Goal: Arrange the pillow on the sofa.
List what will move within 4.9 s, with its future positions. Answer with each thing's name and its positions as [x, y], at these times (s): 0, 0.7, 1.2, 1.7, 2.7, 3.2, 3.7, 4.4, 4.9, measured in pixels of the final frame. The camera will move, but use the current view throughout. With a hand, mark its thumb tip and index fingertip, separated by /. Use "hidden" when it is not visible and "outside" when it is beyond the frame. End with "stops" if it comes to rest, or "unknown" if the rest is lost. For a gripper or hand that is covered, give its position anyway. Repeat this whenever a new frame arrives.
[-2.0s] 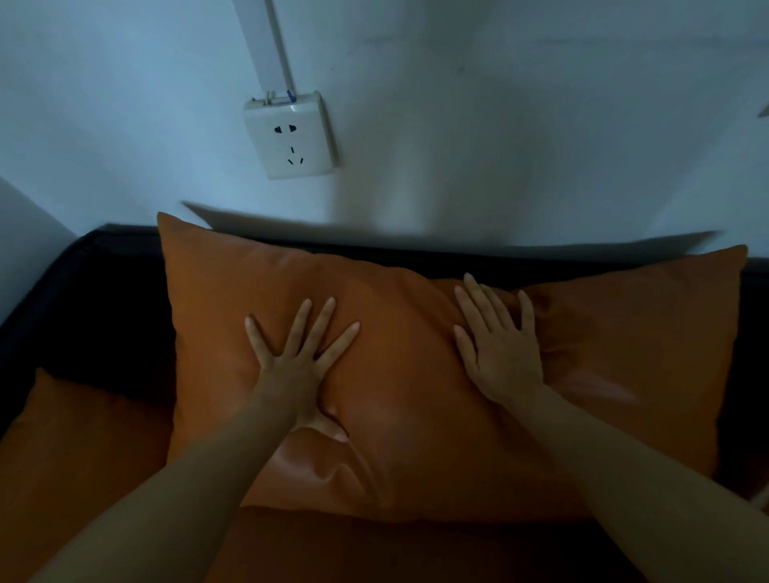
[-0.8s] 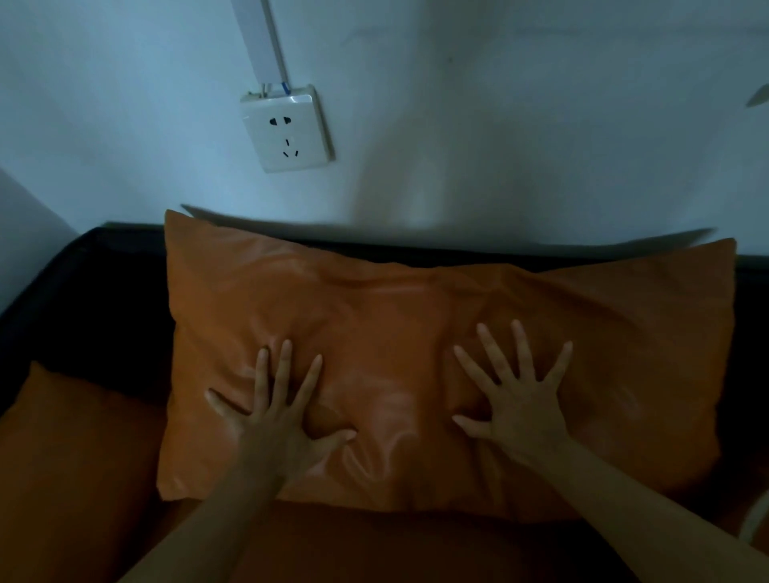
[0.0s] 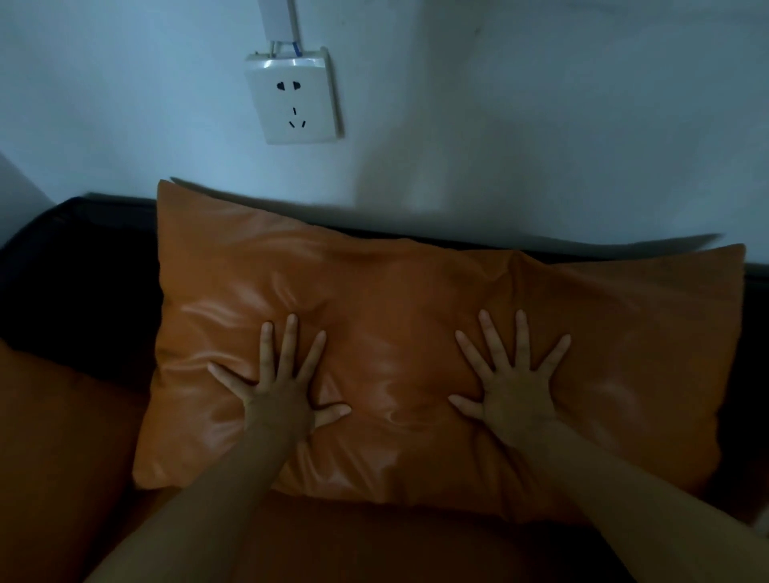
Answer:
large orange leather pillow: [433, 373] [440, 378] [455, 350] [454, 371] [434, 363] [432, 355] [428, 365] [414, 360] [414, 360]
left hand: [356, 399]/[318, 328] [302, 253]/[307, 236] [272, 233]/[278, 225] [377, 344]/[362, 274] [380, 365]/[373, 309] [382, 353]/[369, 305] [371, 391]/[362, 336] [396, 410]/[390, 338] [584, 522]/[530, 410]
right hand: [448, 393]/[463, 335] [493, 280]/[503, 269] [525, 254]/[549, 254] [473, 354]/[478, 304] [469, 356]/[489, 318] [467, 348]/[486, 302] [479, 416]/[488, 362] [512, 431]/[517, 388] outside

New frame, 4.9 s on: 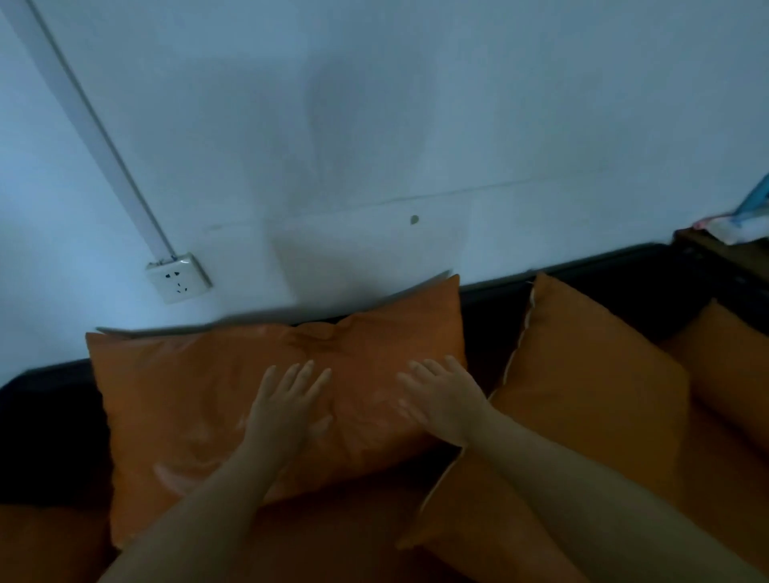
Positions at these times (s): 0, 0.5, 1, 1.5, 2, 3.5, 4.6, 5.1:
large orange leather pillow: [565, 427] [565, 427] [565, 427] [565, 427] [565, 427] [669, 428] [634, 421] [665, 404]
left hand: [329, 421]/[316, 391] [552, 403]/[531, 360] [629, 352]/[631, 311] [700, 385]/[712, 351] [650, 422]/[675, 389] [684, 363]/[675, 346] [723, 371]/[710, 373] [741, 345]/[715, 348]
right hand: [404, 399]/[405, 381] [632, 422]/[610, 388] [720, 376]/[696, 342] outside/[744, 372] [699, 446]/[679, 402] [763, 378]/[728, 365] [706, 410]/[701, 425] [754, 375]/[740, 393]

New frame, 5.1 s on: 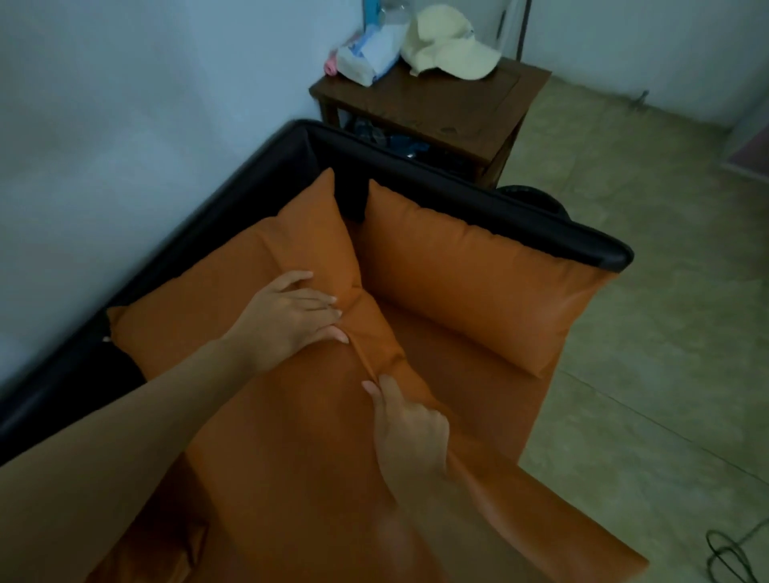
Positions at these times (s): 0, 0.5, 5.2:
large orange leather pillow: [330, 421] [337, 383] [197, 377]
left hand: [345, 331]/[340, 323] [235, 315]/[227, 293] [80, 380]/[26, 361]
right hand: [367, 380]/[373, 396] [302, 358]/[331, 368] [180, 253]/[172, 237]

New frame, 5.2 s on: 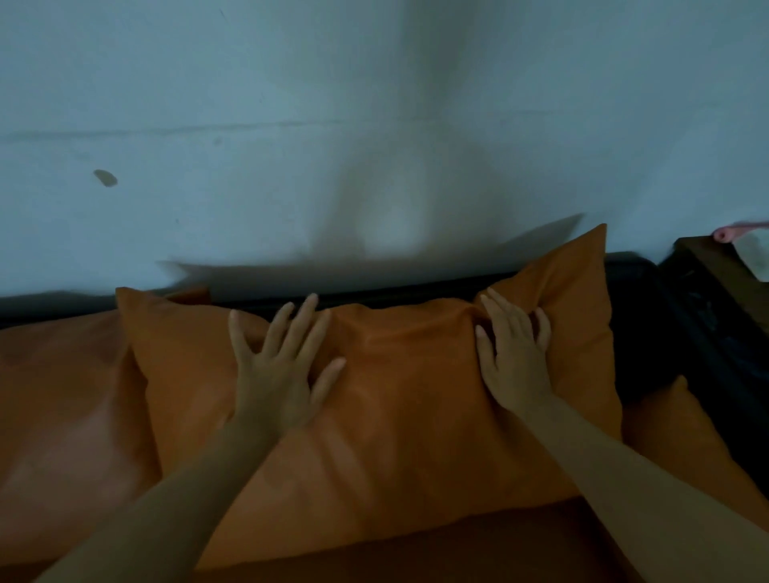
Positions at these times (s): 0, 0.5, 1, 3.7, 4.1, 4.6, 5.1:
large orange leather pillow: [390, 415] [388, 402] [388, 405] [425, 396] [422, 391] [412, 390] [406, 385]
left hand: [340, 358]/[326, 312] [361, 389]/[348, 335] [360, 388]/[342, 344] [275, 302]/[260, 289] [359, 392]/[347, 345] [366, 380]/[352, 337] [369, 387]/[353, 346]
right hand: [481, 322]/[478, 297] [426, 352]/[433, 308] [429, 378]/[443, 336] [519, 303]/[525, 283] [451, 397]/[451, 348] [440, 378]/[442, 334] [439, 386]/[442, 341]

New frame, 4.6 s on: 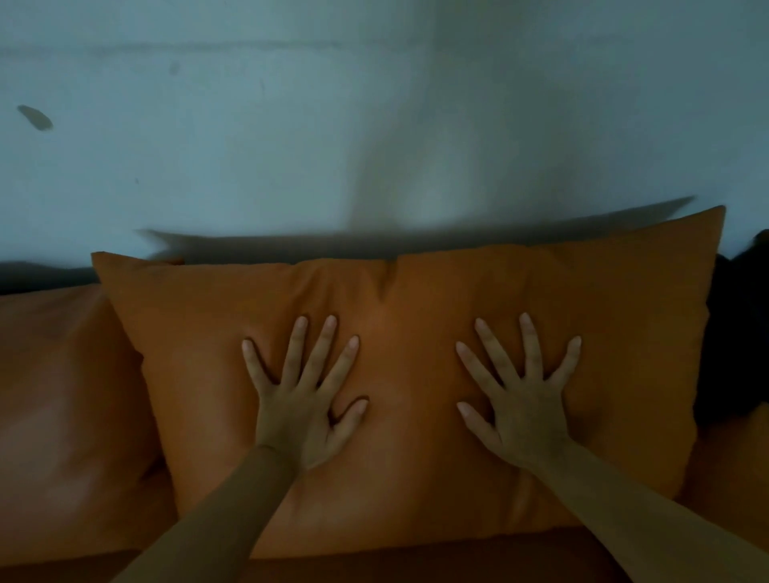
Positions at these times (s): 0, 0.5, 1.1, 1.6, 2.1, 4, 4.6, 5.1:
large orange leather pillow: [421, 397] [413, 385] [396, 378] [393, 375] [379, 364] [379, 364] [379, 364] [423, 358]
small orange leather pillow: [733, 481] [733, 481] [733, 481] [733, 481] [733, 481] [733, 481] outside outside
left hand: [364, 390]/[350, 335] [366, 399]/[351, 346] [383, 464]/[359, 391] [345, 580]/[360, 442] outside/[522, 551] outside outside/[720, 579] [617, 548]/[636, 489]
right hand: [456, 392]/[461, 337] [454, 402]/[461, 346] [434, 446]/[468, 381] [459, 502]/[482, 425] outside/[658, 569] outside outside [762, 578]/outside

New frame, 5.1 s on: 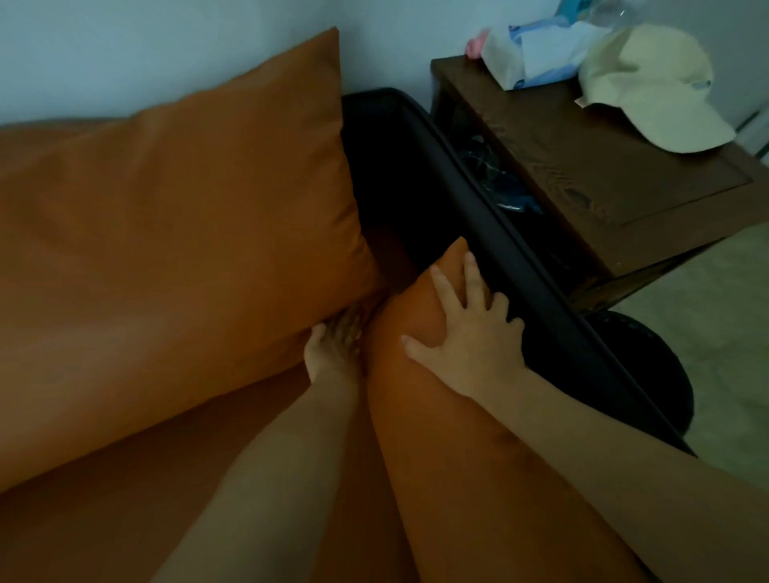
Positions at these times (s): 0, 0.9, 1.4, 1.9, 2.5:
large orange leather pillow: [150, 264] [171, 254] [137, 265] stops
small orange leather pillow: [481, 445] [480, 454] [483, 460] [492, 469] [482, 469]
left hand: [352, 377]/[366, 322] [355, 329]/[365, 282] [375, 347]/[377, 302] [444, 513]/[419, 385] [464, 525]/[417, 380]
right hand: [400, 338]/[436, 262] [380, 353]/[397, 303] [383, 352]/[398, 293] [428, 463]/[453, 366] [435, 436]/[446, 358]

